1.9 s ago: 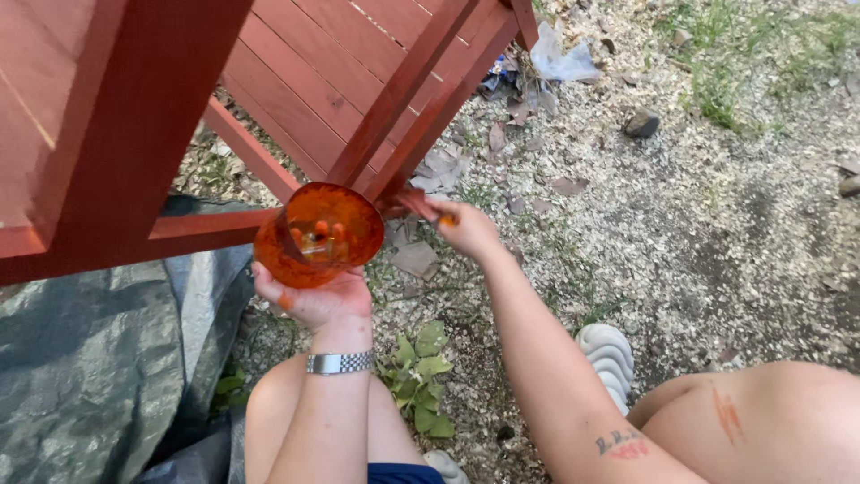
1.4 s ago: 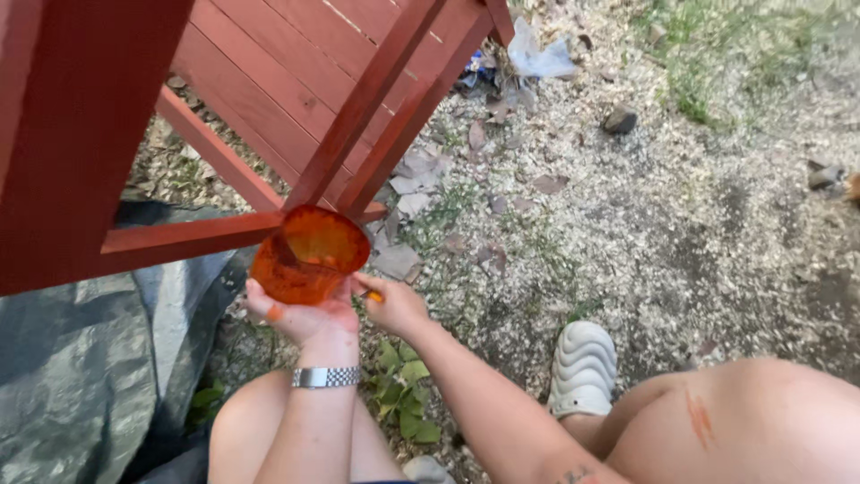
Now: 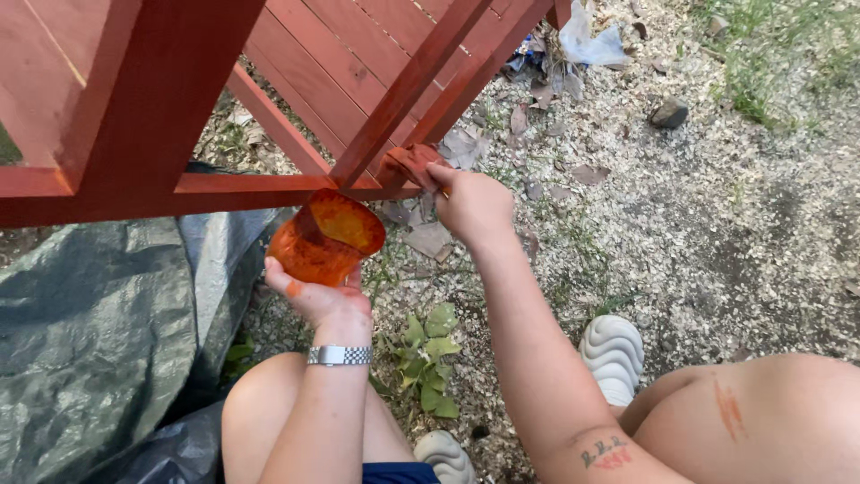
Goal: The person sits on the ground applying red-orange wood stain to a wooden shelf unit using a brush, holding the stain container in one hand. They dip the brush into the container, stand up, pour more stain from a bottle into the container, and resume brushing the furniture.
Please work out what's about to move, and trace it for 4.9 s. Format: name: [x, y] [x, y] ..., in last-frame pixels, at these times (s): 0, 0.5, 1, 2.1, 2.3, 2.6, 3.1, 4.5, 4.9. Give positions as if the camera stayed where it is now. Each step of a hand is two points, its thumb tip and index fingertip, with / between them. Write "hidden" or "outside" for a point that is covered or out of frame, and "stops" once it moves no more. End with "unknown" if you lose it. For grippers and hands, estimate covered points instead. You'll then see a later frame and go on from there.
orange-stained plastic container: [325, 239] [338, 234] [391, 227] [396, 187] [396, 171] [383, 164] [382, 166] [419, 166] [426, 165]
brush with yellow and black handle: [422, 169] [409, 188] [461, 203] outside [462, 103] [520, 34] [507, 43] [491, 78] [472, 112]
left hand: [266, 264]/[292, 234] [280, 258]/[305, 226] [319, 250]/[342, 203] [334, 208]/[360, 171] [334, 194]/[361, 157] [323, 189]/[348, 153] [323, 190]/[349, 153] [360, 182]/[387, 154] [363, 179]/[392, 148]
right hand: [438, 189]/[434, 169] [434, 206]/[411, 196] [429, 223]/[414, 204] [566, 65]/[572, 38] [473, 142]/[473, 114] [532, 84]/[535, 59] [508, 95]/[511, 72] [521, 101]/[502, 102] [502, 150]/[485, 129]

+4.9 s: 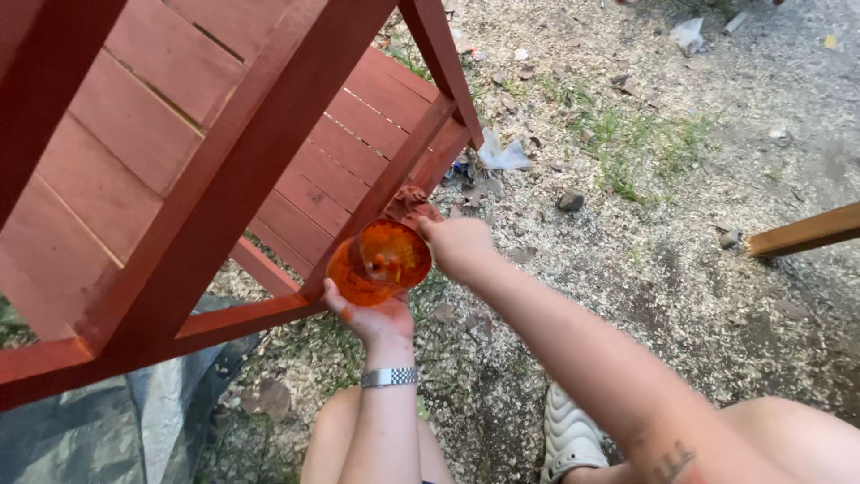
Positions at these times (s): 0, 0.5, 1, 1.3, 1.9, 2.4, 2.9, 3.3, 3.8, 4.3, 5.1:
orange-stained plastic container: [380, 262] [366, 266] [369, 266] [372, 266] [373, 268] [376, 274] [381, 274] [371, 281] [380, 268] stops
brush with yellow and black handle: [414, 211] [414, 238] [420, 194] [448, 146] [451, 141] [487, 160] [431, 235] [471, 156] [416, 225] [511, 135] [494, 157]
right hand: [444, 240]/[427, 224] [442, 275]/[415, 249] [434, 219]/[425, 202] [472, 168]/[460, 165] [476, 176]/[462, 154] [481, 192]/[490, 165] [442, 251]/[435, 230] [488, 185]/[479, 160] [427, 258]/[427, 225] [504, 174]/[509, 140] [487, 195]/[492, 159]

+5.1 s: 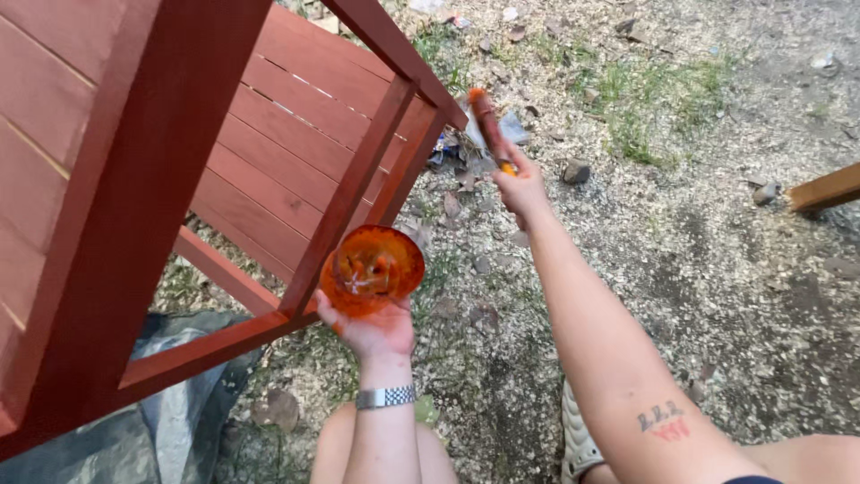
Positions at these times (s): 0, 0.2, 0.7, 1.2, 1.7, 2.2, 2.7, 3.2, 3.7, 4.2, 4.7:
orange-stained plastic container: [372, 270] [367, 273] [370, 265] [370, 264] [370, 263] [370, 264] [332, 279] [305, 301] [313, 303] [299, 320] [296, 320]
brush with yellow and black handle: [492, 133] [439, 168] [442, 152] [439, 165] [451, 180] [479, 143] [393, 311] [486, 145] [367, 345] [375, 295] [379, 292]
left hand: [316, 292]/[340, 255] [311, 297]/[334, 259] [313, 290]/[343, 257] [311, 287]/[345, 254] [309, 289]/[344, 255] [309, 289]/[343, 253] [276, 320]/[302, 279] [240, 342]/[274, 302] [247, 328]/[285, 297] [223, 349]/[265, 307] [221, 354]/[258, 312]
right hand: [489, 175]/[491, 135] [444, 202]/[445, 161] [444, 185]/[446, 145] [452, 203]/[449, 175] [472, 207]/[462, 177] [491, 178]/[483, 147] [404, 319]/[387, 288] [475, 179]/[486, 139] [371, 360]/[362, 334] [366, 318]/[374, 314] [369, 305]/[378, 311]

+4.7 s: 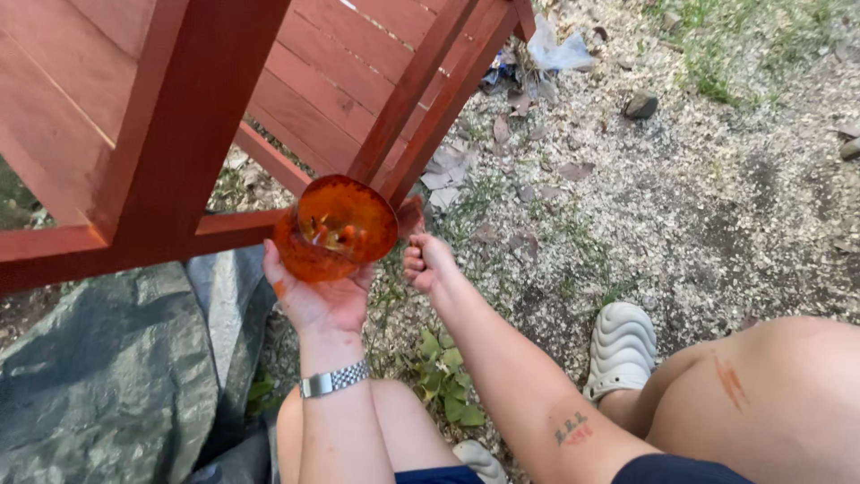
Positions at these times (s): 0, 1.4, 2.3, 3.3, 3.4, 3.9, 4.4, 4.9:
orange-stained plastic container: [336, 229] [360, 208] [417, 223] outside outside outside outside outside
brush with yellow and black handle: [413, 221] [419, 258] [468, 225] outside hidden hidden hidden outside
left hand: [266, 249]/[300, 218] [298, 224]/[331, 192] [362, 231]/[391, 206] outside outside outside outside outside
right hand: [402, 232]/[410, 239] [426, 267]/[411, 248] [468, 231]/[461, 209] unknown

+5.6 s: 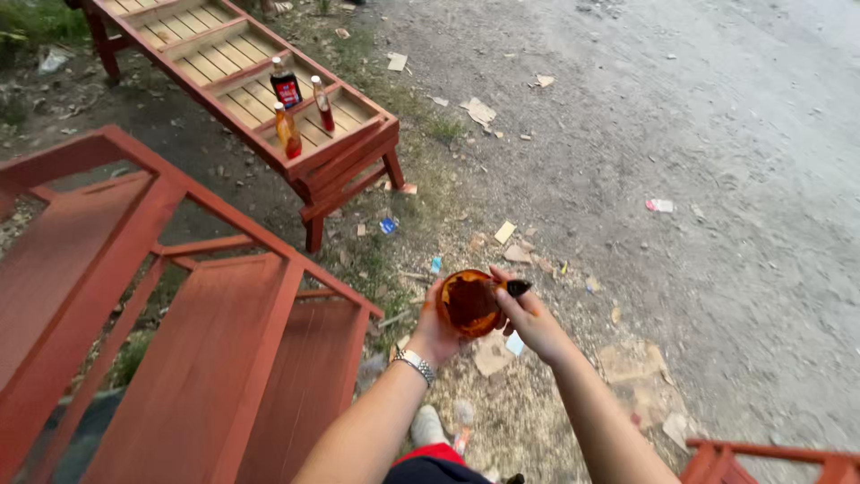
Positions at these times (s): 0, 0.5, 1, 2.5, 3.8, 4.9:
orange-stained plastic container: [470, 302] [461, 189] [415, 164] [324, 135] [315, 135] [315, 135]
brush with yellow and black handle: [492, 292] [487, 158] [433, 116] [318, 103] stops
clear bottle of orange stain: [288, 132] [288, 132] [288, 132] [288, 132] [289, 151] [347, 127]
small silver bottle cap: [279, 108] [279, 108] [279, 108] [279, 108] [276, 144] [314, 101]
left hand: [435, 283]/[477, 283] [426, 192]/[461, 186] [381, 191]/[411, 177] [318, 196]/[305, 211] [309, 170]/[285, 174] [338, 135]/[327, 147]
right hand: [496, 298]/[493, 272] [466, 233]/[469, 160] [429, 203]/[409, 148] [349, 174]/[333, 145] [369, 175]/[358, 162] [369, 160]/[351, 147]

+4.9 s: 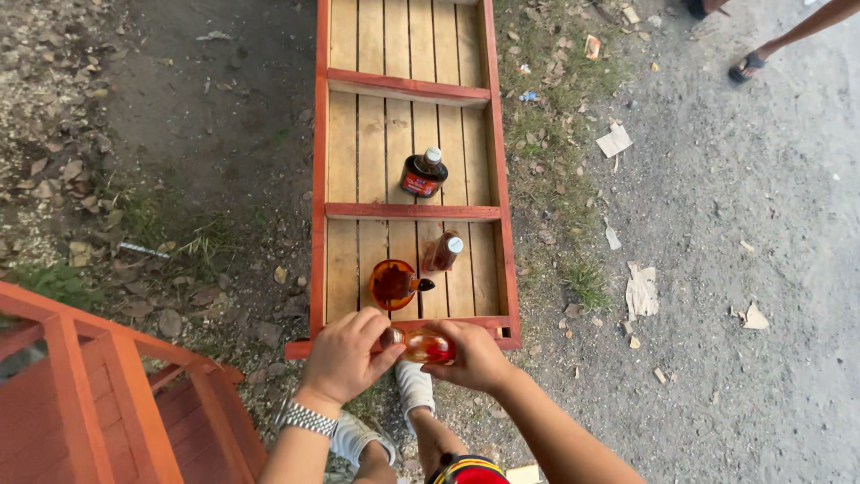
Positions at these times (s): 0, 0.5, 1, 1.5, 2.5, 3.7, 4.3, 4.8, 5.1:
clear bottle of orange stain: [426, 348] [441, 335] [449, 333] [447, 335] [432, 322] [441, 329] [431, 319] [431, 322] [431, 326]
small silver bottle cap: [390, 337] [404, 325] hidden hidden [371, 317] [376, 318] [373, 305] [393, 305] [393, 309]
left hand: [404, 346]/[383, 333] [411, 315]/[395, 303] [424, 315]/[409, 320] [416, 319]/[410, 301] [380, 320]/[375, 309] [387, 319]/[383, 308] [378, 308]/[376, 296] [398, 307]/[396, 295] [397, 313]/[400, 296]
right hand: [427, 373]/[425, 328] [448, 354]/[448, 313] [454, 350]/[455, 315] [456, 357]/[456, 320] [425, 338]/[443, 308] [427, 336]/[451, 311] [426, 337]/[442, 304] [434, 343]/[441, 309] [433, 349]/[442, 314]

